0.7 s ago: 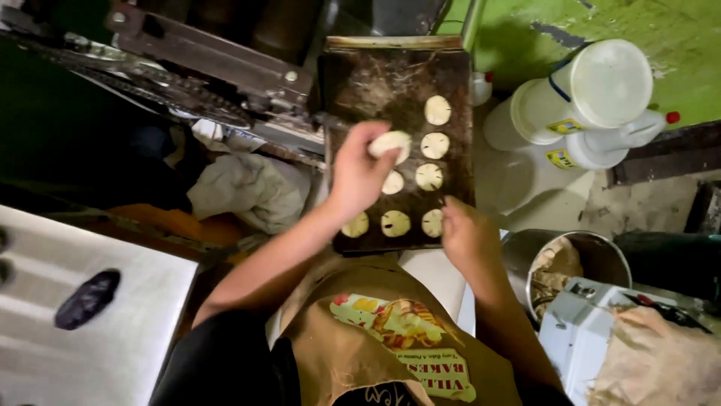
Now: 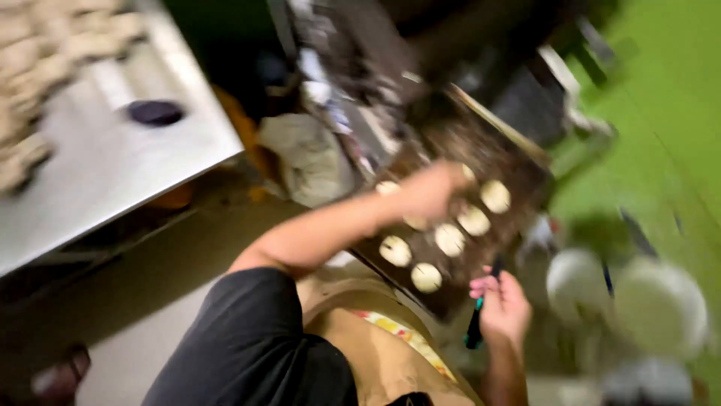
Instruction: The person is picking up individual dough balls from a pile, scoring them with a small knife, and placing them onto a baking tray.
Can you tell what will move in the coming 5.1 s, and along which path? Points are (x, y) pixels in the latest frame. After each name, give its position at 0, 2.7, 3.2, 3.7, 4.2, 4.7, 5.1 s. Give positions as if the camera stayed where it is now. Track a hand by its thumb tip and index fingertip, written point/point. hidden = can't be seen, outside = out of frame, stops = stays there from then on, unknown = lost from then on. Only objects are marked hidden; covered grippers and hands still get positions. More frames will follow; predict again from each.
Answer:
black and teal utility knife: (479, 316) hidden hidden outside (36, 151) (234, 267) (225, 284)
round dough piece: hidden (10, 155) (10, 155) (10, 155) (10, 155) (25, 151) (44, 162)
right hand: (488, 281)/(483, 272) outside outside outside (39, 159)/(41, 160) (229, 255)/(236, 245) (220, 273)/(228, 265)

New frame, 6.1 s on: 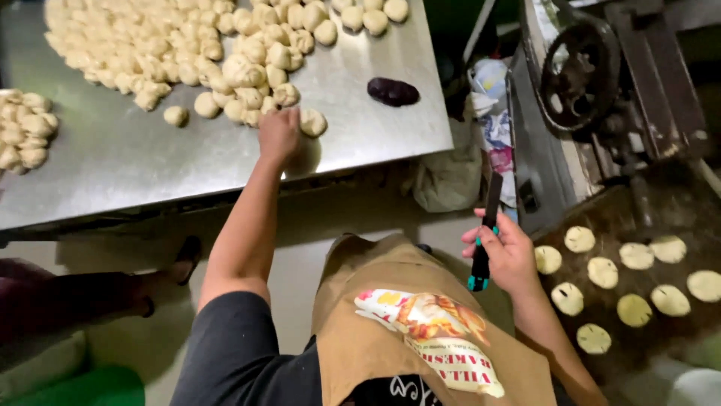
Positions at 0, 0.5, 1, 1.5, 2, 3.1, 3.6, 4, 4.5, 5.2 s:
black and teal utility knife: (486, 237) (453, 286) (543, 363) outside (620, 362) hidden hidden outside (704, 338) (400, 173)
round dough piece: (312, 123) (350, 150) (396, 190) (532, 298) (611, 325) (691, 258) outside outside outside outside
left hand: (301, 107)/(298, 116) (364, 178)/(363, 149) (401, 185)/(396, 164) (541, 299)/(551, 272) (616, 327)/(605, 311) (706, 257)/(705, 241) outside outside (678, 254)/(693, 232) (305, 96)/(283, 92)
right hand: (483, 230)/(477, 212) (450, 279)/(446, 262) (451, 309)/(443, 288) (601, 381)/(597, 358) (616, 384)/(623, 365) (716, 344)/(704, 329) outside outside (709, 357)/(698, 336) (409, 182)/(397, 182)

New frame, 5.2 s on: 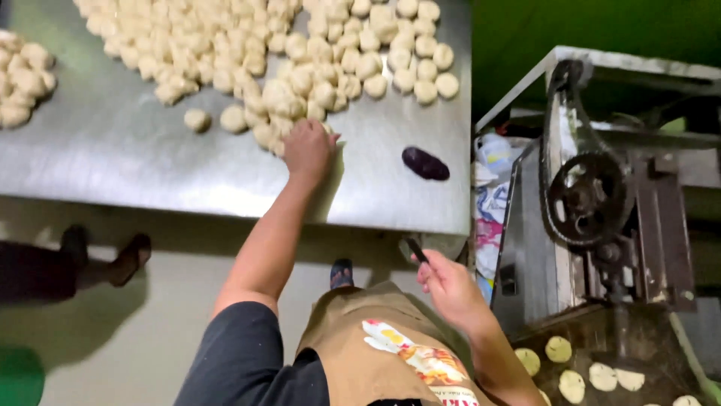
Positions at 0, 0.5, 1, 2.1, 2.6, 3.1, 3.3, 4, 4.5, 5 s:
black and teal utility knife: (419, 254) (441, 243) (469, 245) (406, 219) (489, 246) (431, 234) (466, 264) (496, 342) outside hidden
round dough piece: (323, 135) (365, 182) (374, 178) (357, 173) (414, 202) (427, 226) (405, 239) (392, 264) (537, 345) outside
left hand: (336, 138)/(316, 127) (353, 187)/(354, 187) (375, 146)/(347, 126) (367, 185)/(358, 179) (398, 192)/(400, 174) (408, 215)/(398, 201) (399, 223)/(395, 209) (395, 266)/(409, 222) (508, 313)/(492, 293) (648, 393)/(659, 358)
right hand: (426, 266)/(414, 261) (448, 257)/(434, 250) (472, 252)/(458, 245) (408, 230)/(406, 214) (462, 231)/(452, 220) (446, 250)/(438, 236) (449, 258)/(437, 243) (464, 316)/(454, 295) (514, 392)/(523, 371) outside

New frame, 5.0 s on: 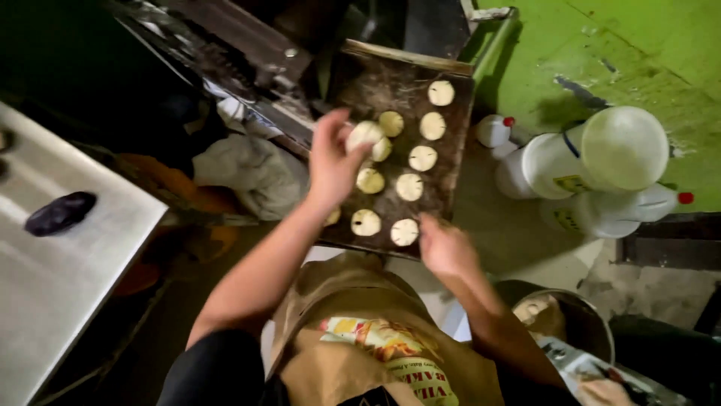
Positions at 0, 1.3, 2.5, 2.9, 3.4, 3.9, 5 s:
black and teal utility knife: hidden (154, 263) (125, 251) (96, 260) (29, 325) (79, 329) (339, 262)
round dough piece: (365, 140) hidden hidden hidden (401, 90) stops
round dough piece: hidden outside (4, 337) (23, 302) outside outside (180, 347)
left hand: (369, 144)/(344, 115) outside (62, 289)/(21, 284) (61, 281)/(36, 292) outside (2, 317)/(4, 289) (212, 317)/(210, 295)
right hand: (424, 238)/(420, 221) (165, 267)/(156, 265) (138, 252)/(127, 257) (110, 262)/(100, 262) (3, 335)/outside (91, 339)/(71, 328) (264, 274)/(253, 270)

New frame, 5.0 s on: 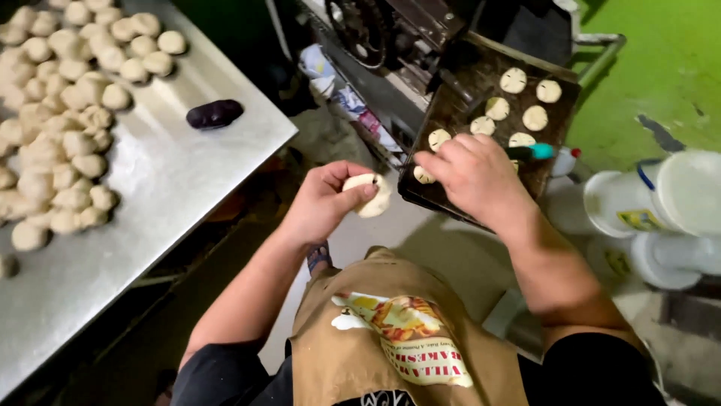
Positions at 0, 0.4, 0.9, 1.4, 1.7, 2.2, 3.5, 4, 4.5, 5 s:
black and teal utility knife: (513, 153) (492, 177) (474, 198) (461, 212) (510, 190) (509, 160) (220, 125) (277, 136) (267, 146) (222, 181)
round dough piece: (367, 194) (360, 158) (368, 143) (407, 126) (435, 116) (445, 111) (438, 111) stops
round dough piece: hidden hidden hidden hidden hidden hidden (35, 166) (159, 182) (155, 180) (139, 184)
left hand: (375, 191)/(375, 175) (355, 147)/(355, 142) (358, 137)/(347, 138) (410, 120)/(399, 111) (441, 107)/(438, 97) (450, 121)/(452, 105) (25, 158)/(27, 158) (168, 190)/(140, 172) (161, 178)/(141, 164) (144, 193)/(149, 173)
right hand: (434, 160)/(421, 157) (397, 192)/(389, 179) (391, 204)/(392, 188) (458, 225)/(461, 217) (511, 202)/(507, 196) (513, 172)/(506, 163) (231, 132)/(224, 133) (287, 140)/(277, 141) (278, 151)/(267, 151) (230, 188)/(223, 187)

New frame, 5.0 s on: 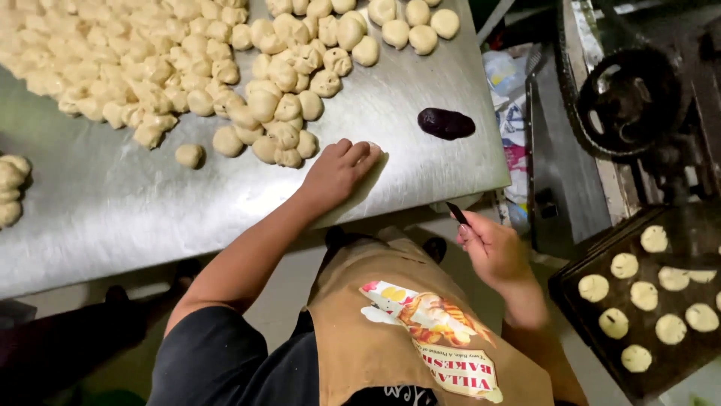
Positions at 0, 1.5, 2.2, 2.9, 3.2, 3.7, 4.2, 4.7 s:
black and teal utility knife: (458, 215) (480, 201) (495, 244) (518, 273) (573, 283) (683, 304) (637, 286) (624, 244)
round dough piece: (364, 157) (393, 178) (415, 198) (483, 235) (523, 257) (560, 279) (562, 188) (629, 200)
left hand: (364, 168)/(378, 152) (408, 203)/(400, 166) (417, 198)/(417, 171) (486, 228)/(472, 221) (524, 250)/(508, 241) (573, 274)/(565, 259) (570, 187)/(565, 175) (638, 199)/(621, 189)
right hand: (464, 228)/(455, 220) (492, 210)/(478, 202) (460, 231)/(455, 221) (529, 291)/(521, 278) (571, 312)/(564, 299) (644, 296)/(618, 286) (613, 257)/(599, 242) (623, 259)/(626, 247)

